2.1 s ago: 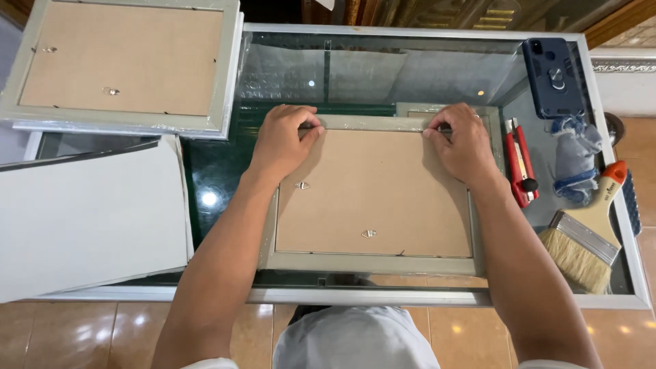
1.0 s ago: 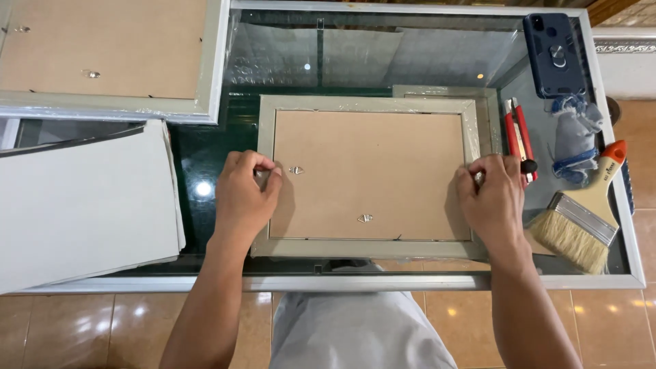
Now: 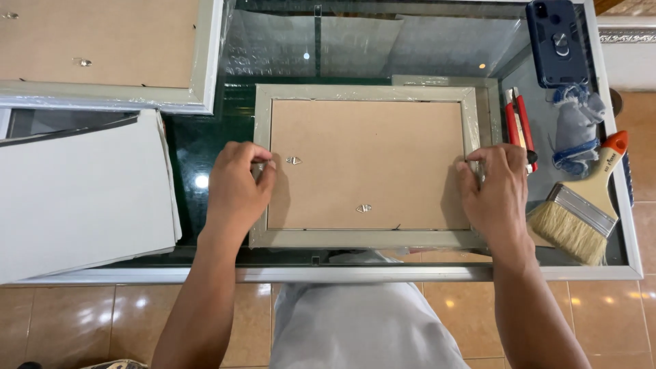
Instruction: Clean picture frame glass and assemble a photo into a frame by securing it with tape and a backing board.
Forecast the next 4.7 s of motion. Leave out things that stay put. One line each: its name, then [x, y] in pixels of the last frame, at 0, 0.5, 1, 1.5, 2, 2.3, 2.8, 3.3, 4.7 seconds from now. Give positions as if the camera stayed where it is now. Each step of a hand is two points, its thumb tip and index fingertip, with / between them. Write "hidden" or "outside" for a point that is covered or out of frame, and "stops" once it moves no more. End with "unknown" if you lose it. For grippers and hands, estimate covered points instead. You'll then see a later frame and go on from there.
brown backing board: [368, 164] [368, 164] [368, 164] [368, 164] [368, 164] [368, 164] [368, 164] [368, 164] [375, 177]
gray picture frame with glass: [368, 166] [366, 174] [368, 165] [371, 173] [369, 173] [367, 174] [367, 173] [367, 171] [374, 179]
left hand: [272, 164]/[266, 159] [311, 233]/[299, 237] [303, 208]/[294, 208] [274, 166]/[264, 162] [306, 111]/[300, 105] [312, 107]/[308, 106] [313, 106]/[309, 104] [313, 103]/[309, 102] [304, 169]/[292, 165]
right hand: [463, 167]/[474, 159] [429, 234]/[437, 236] [446, 208]/[452, 207] [469, 165]/[483, 161] [446, 116]/[445, 104] [436, 106]/[437, 101] [432, 109]/[433, 104] [424, 106]/[433, 103] [440, 95]/[445, 95]

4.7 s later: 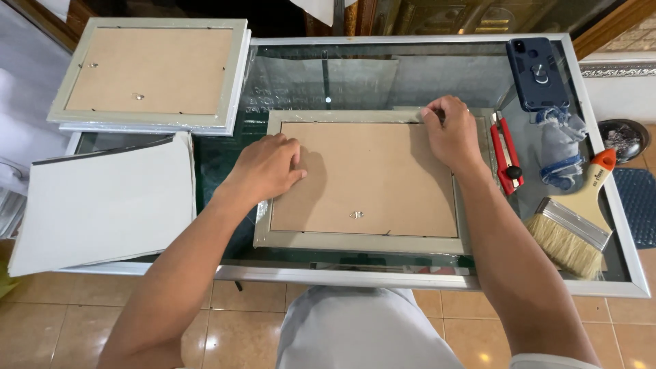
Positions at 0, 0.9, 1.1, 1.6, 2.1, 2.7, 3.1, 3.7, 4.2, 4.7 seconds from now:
brown backing board: [364, 177] [368, 158] [361, 149] [365, 102] [370, 60] [364, 68] stops
clear plastic film: hidden hidden hidden [343, 187] [343, 187] [343, 187] [343, 187] [349, 167] [314, 92] [327, 71]
left hand: [304, 173]/[294, 171] [324, 120]/[313, 80] [305, 141]/[269, 98] [275, 97]/[298, 77] [400, 267]/[387, 188] [402, 265]/[391, 197] [307, 210]/[288, 177] [298, 194]/[293, 192] [298, 139]/[284, 104] [316, 115]/[301, 88]
right hand: [426, 111]/[432, 111] [419, 111]/[421, 113] [421, 110]/[424, 113] [428, 189]/[429, 123] [413, 77]/[387, 60] [389, 104]/[383, 93] [422, 214]/[422, 177] [445, 189]/[448, 189] [450, 159]/[444, 151] [329, 136]/[326, 110]

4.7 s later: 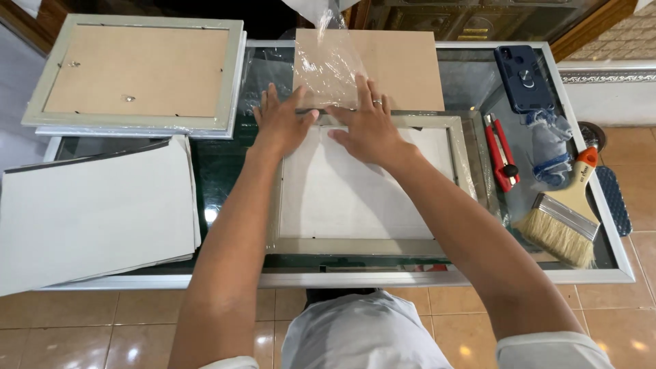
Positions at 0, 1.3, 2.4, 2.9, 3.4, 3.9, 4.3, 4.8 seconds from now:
clear plastic film: [336, 70] [378, 102] stops
white paper sheet: [369, 182] [369, 182] [368, 189] [470, 121] [635, 360] [485, 350] [458, 331] hidden
left hand: [315, 115]/[300, 88] [314, 133]/[286, 110] [306, 127]/[292, 126] [280, 112]/[283, 114] [296, 123]/[287, 114] stops
right hand: [331, 137]/[327, 110] [423, 134]/[432, 109] [397, 170]/[411, 165] [526, 172]/[530, 162] [612, 352]/[609, 339] outside [465, 340]/[465, 336] [414, 287]/[409, 288]

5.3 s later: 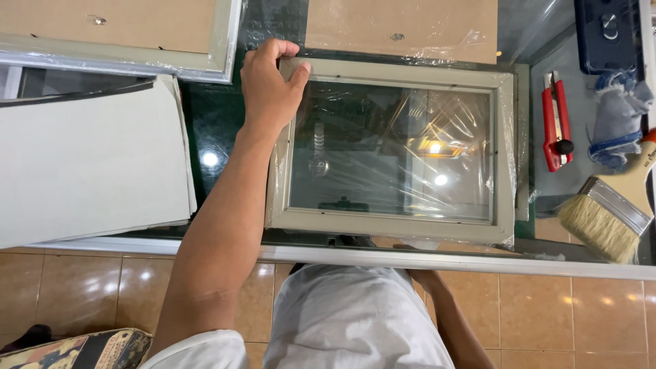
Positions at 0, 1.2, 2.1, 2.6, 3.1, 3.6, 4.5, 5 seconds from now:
gray picture frame with glass: [391, 151] [407, 163] stops
paintbrush with orange-tipped handle: [620, 197] [620, 197] [631, 181] [331, 136] [315, 187] [348, 130] [516, 188] [356, 97]
left hand: [305, 65]/[294, 51] [339, 241]/[289, 161] [340, 249]/[286, 156] [338, 244]/[271, 151] [343, 240]/[271, 155] [345, 239]/[288, 156] [337, 241]/[285, 162] [310, 97]/[297, 51]
right hand: [401, 255]/[398, 253] [469, 203]/[514, 162] [651, 166]/[652, 163] [335, 126]/[326, 100] [328, 197]/[303, 173] [345, 128]/[341, 107] [506, 192]/[499, 168] [358, 92]/[356, 70]

